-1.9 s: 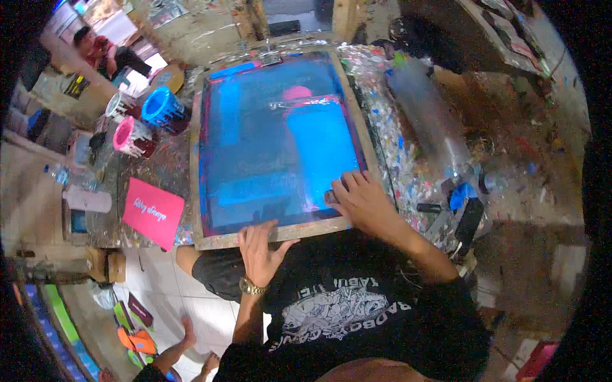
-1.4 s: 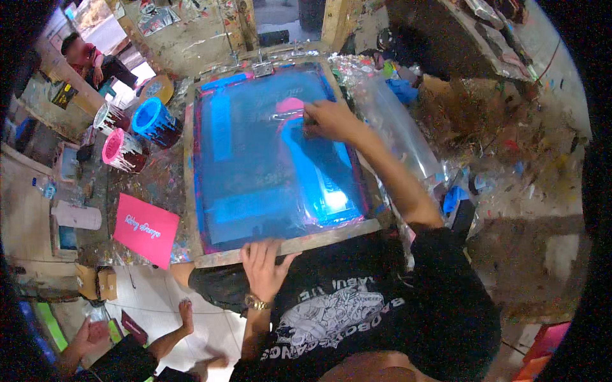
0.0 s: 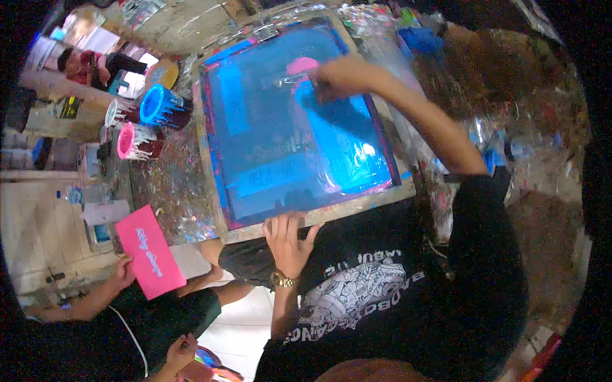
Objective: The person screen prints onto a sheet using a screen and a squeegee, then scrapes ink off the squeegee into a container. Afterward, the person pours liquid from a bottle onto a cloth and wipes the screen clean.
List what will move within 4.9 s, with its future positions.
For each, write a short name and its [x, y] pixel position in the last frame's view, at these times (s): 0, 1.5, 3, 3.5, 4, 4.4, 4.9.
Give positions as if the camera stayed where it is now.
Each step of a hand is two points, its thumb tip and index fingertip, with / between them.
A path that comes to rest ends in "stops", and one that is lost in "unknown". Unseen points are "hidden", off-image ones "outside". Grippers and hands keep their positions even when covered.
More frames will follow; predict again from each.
wooden screen printing frame with blue mesh: [295, 126] [281, 128] [214, 33] [228, 21] [236, 14] outside [246, 112]
wooden-handled squeegee: [323, 88] [342, 113] [361, 5] hidden hidden hidden [354, 142]
pink printed sheet: [356, 188] [356, 188] [356, 188] [225, 162] [185, 211] [185, 211] hidden
clear plastic sheet: [413, 129] [413, 129] [413, 129] [413, 129] [413, 129] [425, 63] [421, 80]
left hand: [319, 228]/[303, 217] [332, 245]/[314, 234] [317, 137]/[298, 116] [201, 174]/[198, 173] [288, 169]/[278, 150] [449, 105]/[445, 88] [296, 227]/[208, 190]
right hand: [325, 96]/[325, 85] [339, 117]/[343, 104] [401, 78]/[334, 41] unknown

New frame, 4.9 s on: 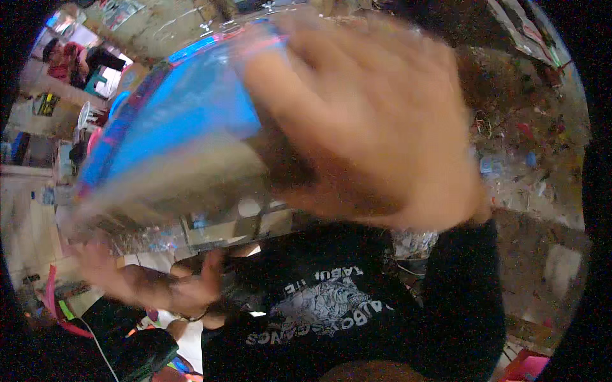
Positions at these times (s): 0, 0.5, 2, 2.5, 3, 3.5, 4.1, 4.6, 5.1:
wooden screen printing frame with blue mesh: [201, 119] [260, 136] [248, 129] stops
wooden-handled squeegee: [282, 158] [329, 201] [318, 191] [322, 189] [279, 107] [220, 145] [180, 122] [174, 121] [174, 129]
clear plastic sheet: [365, 91] [309, 118] stops
blue ink container: [119, 103] [119, 103] [141, 96] [147, 133] [245, 158] [231, 182] [228, 178] stops
ink-covered metal spoon: hidden hidden hidden [138, 152] [138, 152] [138, 152] [138, 152] [223, 176] [239, 171]
left hand: [229, 227]/[156, 189] [269, 238]/[257, 223] [166, 92]/[134, 101] [189, 150]/[139, 135] [282, 185]/[238, 153] [267, 197]/[227, 174] [154, 120]/[156, 88] [141, 100]/[164, 89] [144, 108]/[165, 99]
right hand: [312, 139]/[308, 101] [338, 220]/[326, 201] [314, 202]/[326, 179] [314, 198]/[329, 176] [262, 80]/[264, 83] [205, 120]/[205, 123] [163, 98]/[163, 104] [218, 188]/[223, 176] [236, 176]/[235, 165]

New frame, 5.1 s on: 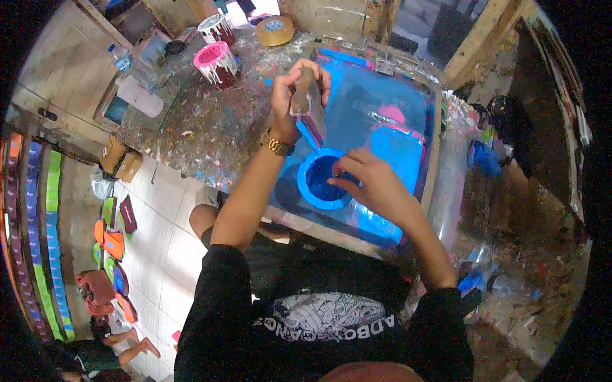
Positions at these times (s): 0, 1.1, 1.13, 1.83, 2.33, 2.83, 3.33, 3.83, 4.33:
wooden-handled squeegee: [307, 107] [317, 113] [316, 111] [312, 114] [307, 114] [309, 111] [307, 112] [267, 137] [248, 178]
blue ink container: [326, 180] [326, 180] [326, 180] [326, 180] [326, 180] [326, 180] [326, 180] [326, 180] [341, 181]
ink-covered metal spoon: [333, 179] [343, 133] [343, 130] [330, 137] [354, 109] [344, 149] [350, 124] [328, 177] [208, 92]
left hand: [293, 69]/[315, 75] [312, 83]/[324, 87] [312, 82]/[324, 86] [305, 80]/[318, 87] [298, 80]/[310, 86] [284, 81]/[291, 85] [283, 90]/[287, 91] [226, 111]/[245, 112] [217, 161]/[230, 160]
right hand: [336, 182]/[341, 173] [372, 83]/[372, 84] [375, 78]/[375, 79] [357, 99]/[359, 97] [415, 61]/[412, 60] [389, 119]/[388, 125] [410, 97]/[407, 103] [339, 168]/[336, 159] [333, 220]/[353, 156]

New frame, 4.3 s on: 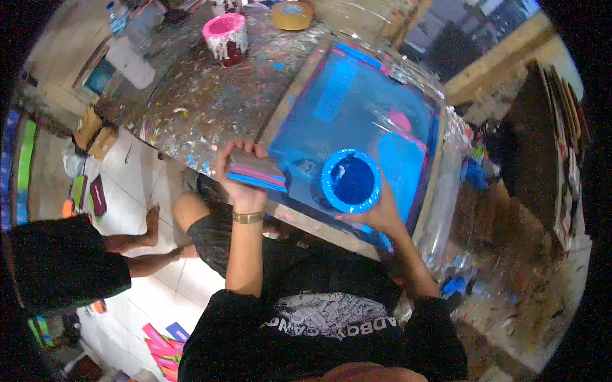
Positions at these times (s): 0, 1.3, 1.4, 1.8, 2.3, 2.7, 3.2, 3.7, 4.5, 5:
wooden-handled squeegee: [256, 170] [243, 199] [246, 201] [271, 192] [310, 157] [299, 161] [281, 151] [269, 152] [276, 150] [258, 152]
blue ink container: [350, 181] [222, 84] stops
small dark maroon rag: hidden [469, 134] [469, 135] [475, 127] [349, 136] [301, 168] [283, 162] [284, 164] [266, 170] [254, 179]
left hand: [222, 146]/[236, 147] [229, 166]/[229, 169] [229, 167]/[229, 171] [255, 158]/[254, 162] [290, 126]/[296, 129] [278, 132]/[283, 136] [266, 133]/[270, 137] [255, 136]/[257, 140] [249, 135]/[248, 136] [231, 143]/[232, 142]
right hand: [340, 221]/[365, 158] [466, 133]/[474, 126] [470, 141]/[475, 134] [481, 124]/[476, 119] [377, 137]/[369, 122] [328, 161]/[304, 155] [285, 173]/[284, 159] [271, 174]/[274, 160] [275, 169]/[267, 159] [254, 179]/[246, 170]

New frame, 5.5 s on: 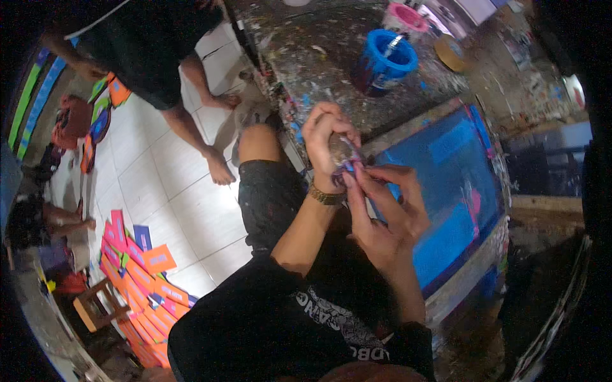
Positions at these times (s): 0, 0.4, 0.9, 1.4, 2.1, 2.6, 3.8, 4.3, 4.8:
wooden-handled squeegee: [342, 155] [359, 169] [369, 177] [356, 150] [357, 134] [386, 146] [417, 184] [420, 153] [376, 151]
small dark maroon rag: [346, 174] [373, 186] [381, 210] [450, 181] hidden hidden hidden hidden hidden
blue cloth: hidden hidden hidden hidden hidden hidden [508, 288] [514, 266] [524, 275]
left hand: [340, 121]/[339, 119] [349, 128]/[350, 128] [353, 131]/[352, 127] [338, 112]/[342, 117] [336, 96]/[339, 103] [375, 101]/[375, 108] [407, 138]/[411, 152] [398, 116]/[403, 121] [368, 126]/[352, 119]
right hand: [353, 183]/[358, 171] [369, 203]/[377, 192] [383, 218]/[393, 205] [457, 190]/[459, 177] [496, 40]/[506, 37] [501, 268]/[505, 269] [525, 288]/[529, 290] [523, 273]/[525, 272] [535, 267]/[535, 265]

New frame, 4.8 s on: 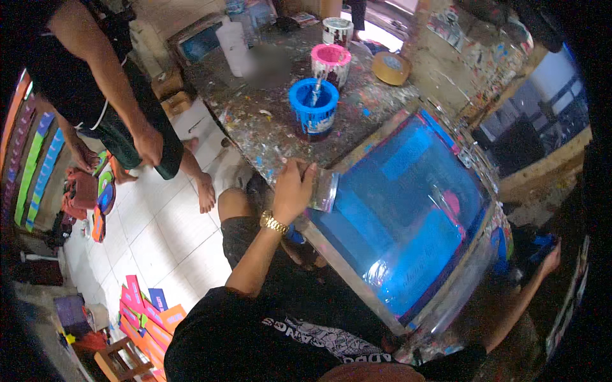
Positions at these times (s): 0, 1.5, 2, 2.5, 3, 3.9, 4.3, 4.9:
wooden-handled squeegee: [318, 188] [311, 191] [311, 191] [311, 191] [311, 191] [311, 191] [308, 183] [339, 171]
blue cloth: [540, 248] [382, 157] [404, 190] [390, 202] [388, 191] [369, 205] [347, 176] [375, 163]
white translucent plastic bottle: [233, 47] [269, 103] [323, 168] [328, 160] [324, 152] [264, 112] stops
left hand: [309, 169]/[297, 167] [260, 137]/[241, 89] [290, 189]/[317, 132] [293, 177]/[347, 135] [300, 177]/[308, 125] [281, 159]/[261, 155] [305, 168]/[295, 174] [322, 156]/[317, 150]
right hand: [550, 234]/[549, 232] [400, 154]/[391, 147] [400, 196]/[396, 180] [395, 204]/[384, 191] [402, 195]/[390, 187] [366, 197]/[368, 196] [341, 176]/[348, 172] [381, 179]/[377, 158]

